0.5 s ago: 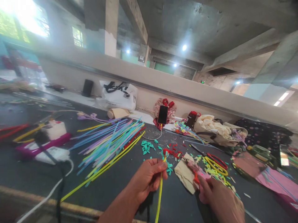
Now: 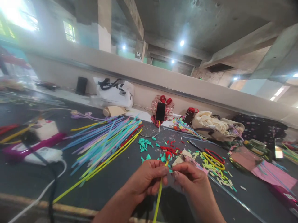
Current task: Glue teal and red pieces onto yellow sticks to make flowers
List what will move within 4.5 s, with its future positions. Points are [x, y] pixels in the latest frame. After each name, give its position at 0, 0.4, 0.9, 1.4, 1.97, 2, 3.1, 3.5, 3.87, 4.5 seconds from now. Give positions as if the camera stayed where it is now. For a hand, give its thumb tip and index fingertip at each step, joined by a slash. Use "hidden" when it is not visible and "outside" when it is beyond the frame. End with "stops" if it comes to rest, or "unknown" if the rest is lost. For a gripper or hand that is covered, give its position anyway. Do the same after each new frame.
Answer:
yellow stick with red and teal flower head: [160, 191] [159, 191] [144, 207] [143, 209] [143, 209] [143, 209] [144, 207] [150, 197] [168, 168] [146, 186]
left hand: [169, 168]/[166, 178] [167, 167]/[165, 179] [167, 179]/[167, 187] [166, 180]/[167, 188] [166, 181]/[166, 188] [166, 181]/[166, 188] [165, 178]/[166, 186] [166, 170]/[166, 175] [169, 170]/[167, 176] [158, 162]/[157, 169]
right hand: [173, 174]/[171, 172] [176, 174]/[173, 177] [180, 167]/[180, 173] [177, 169]/[178, 176] [176, 174]/[179, 177] [176, 174]/[179, 177] [179, 168]/[177, 170] [189, 170]/[183, 168] [178, 179]/[171, 177] [182, 171]/[177, 172]

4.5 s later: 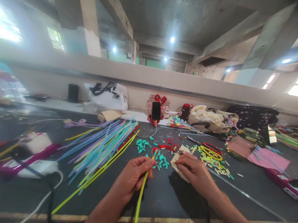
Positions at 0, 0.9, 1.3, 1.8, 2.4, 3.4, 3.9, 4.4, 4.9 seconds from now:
yellow stick with red and teal flower head: [143, 185] [143, 185] [147, 186] [151, 187] [152, 189] [152, 187] [150, 192] [160, 187] [150, 196]
small teal piece: hidden hidden hidden hidden hidden hidden [158, 173] [159, 169] [167, 176]
left hand: [154, 161]/[154, 168] [148, 163]/[152, 168] [149, 160]/[149, 172] [151, 163]/[152, 163] [153, 166]/[153, 174] [153, 166]/[151, 173] [156, 173]/[152, 183] [155, 172]/[157, 168] [154, 170]/[158, 170]
right hand: [179, 166]/[174, 167] [169, 154]/[167, 156] [161, 163]/[160, 163] [156, 163]/[156, 161] [157, 166]/[155, 169] [170, 169]/[172, 172] [165, 170]/[167, 177] [164, 171]/[162, 173] [173, 176]/[167, 178]

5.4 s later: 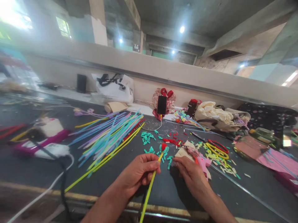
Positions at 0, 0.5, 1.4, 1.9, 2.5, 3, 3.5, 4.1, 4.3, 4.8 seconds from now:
yellow stick with red and teal flower head: [150, 186] [150, 184] [155, 181] [155, 185] [155, 183] [155, 183] [155, 185] [156, 186] [158, 185] [158, 190]
small teal piece: [171, 159] [171, 159] hidden hidden [159, 172] stops
left hand: [160, 163]/[157, 168] [161, 163]/[157, 166] [161, 162]/[160, 163] [159, 161]/[159, 166] [159, 156]/[157, 163] [161, 158]/[155, 174] [159, 156]/[161, 163] [163, 162]/[165, 159] [165, 161]/[166, 166] [159, 154]/[161, 156]
right hand: [178, 165]/[172, 163] [178, 160]/[175, 157] [162, 161]/[163, 167] [163, 163]/[163, 169] [165, 157]/[164, 160] [161, 164]/[158, 162] [170, 153]/[169, 160] [174, 149]/[174, 160] [175, 147]/[174, 157] unknown

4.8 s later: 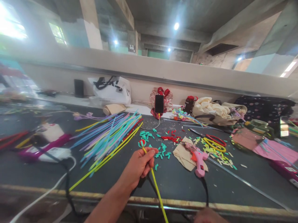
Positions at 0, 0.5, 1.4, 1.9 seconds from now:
yellow stick with red and teal flower head: [156, 183] [161, 182] [179, 178] [180, 175]
pink hot glue gun: [198, 157] [198, 157] [200, 151] [251, 135]
left hand: [155, 150]/[158, 153] [161, 158]/[162, 157] [191, 160]/[185, 161] [188, 156]/[182, 159]

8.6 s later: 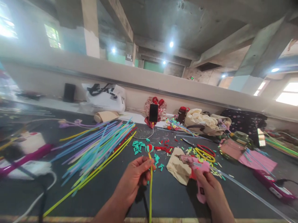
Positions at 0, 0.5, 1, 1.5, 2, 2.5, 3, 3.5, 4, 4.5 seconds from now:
yellow stick with red and teal flower head: [151, 185] [143, 190] [139, 192] [140, 193] [145, 191] [144, 190] [145, 189] stops
pink hot glue gun: [198, 168] [192, 171] stops
small teal piece: hidden [148, 180] [157, 173] [166, 166] [161, 164] [154, 165] [154, 167] [162, 160] [160, 160] [158, 161]
left hand: [152, 160]/[151, 165] [146, 159]/[145, 160] [147, 160]/[146, 162] [152, 166]/[152, 169] [156, 169]/[155, 173] [154, 165]/[153, 170] [153, 165]/[153, 172] [154, 170]/[155, 175] [155, 172]/[155, 178] [155, 174]/[154, 177]
right hand: [195, 170]/[196, 177] [197, 173]/[200, 174] [153, 180]/[146, 182] [172, 167]/[169, 170] [166, 167]/[164, 168] [160, 171]/[158, 172] [158, 171]/[156, 173] [168, 158]/[166, 161] [164, 158]/[162, 162] [163, 159]/[162, 165]

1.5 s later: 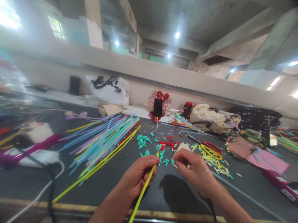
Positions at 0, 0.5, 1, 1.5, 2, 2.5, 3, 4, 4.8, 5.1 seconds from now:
yellow stick with red and teal flower head: [145, 187] [150, 185] [149, 185] [151, 184] [151, 184] [152, 185] [151, 185] [150, 184] [159, 175] [159, 176]
small teal piece: [173, 162] [167, 160] [161, 161] [160, 162] [169, 155] [166, 156] [165, 157] [163, 157] [169, 153] [172, 155]
left hand: [158, 161]/[157, 164] [161, 164]/[160, 169] [160, 160]/[159, 165] [159, 161]/[158, 167] [159, 165]/[161, 171] [160, 168]/[160, 173] [160, 169]/[159, 173] [160, 167]/[160, 172] [164, 163]/[161, 172] [165, 164]/[162, 174]
right hand: [178, 163]/[174, 166] [172, 163]/[170, 164] [165, 167]/[163, 167] [163, 166]/[161, 169] [175, 154]/[172, 157] [170, 153]/[168, 158] [169, 154]/[167, 160] [169, 155]/[164, 159] [173, 160]/[171, 161] [172, 159]/[170, 162]

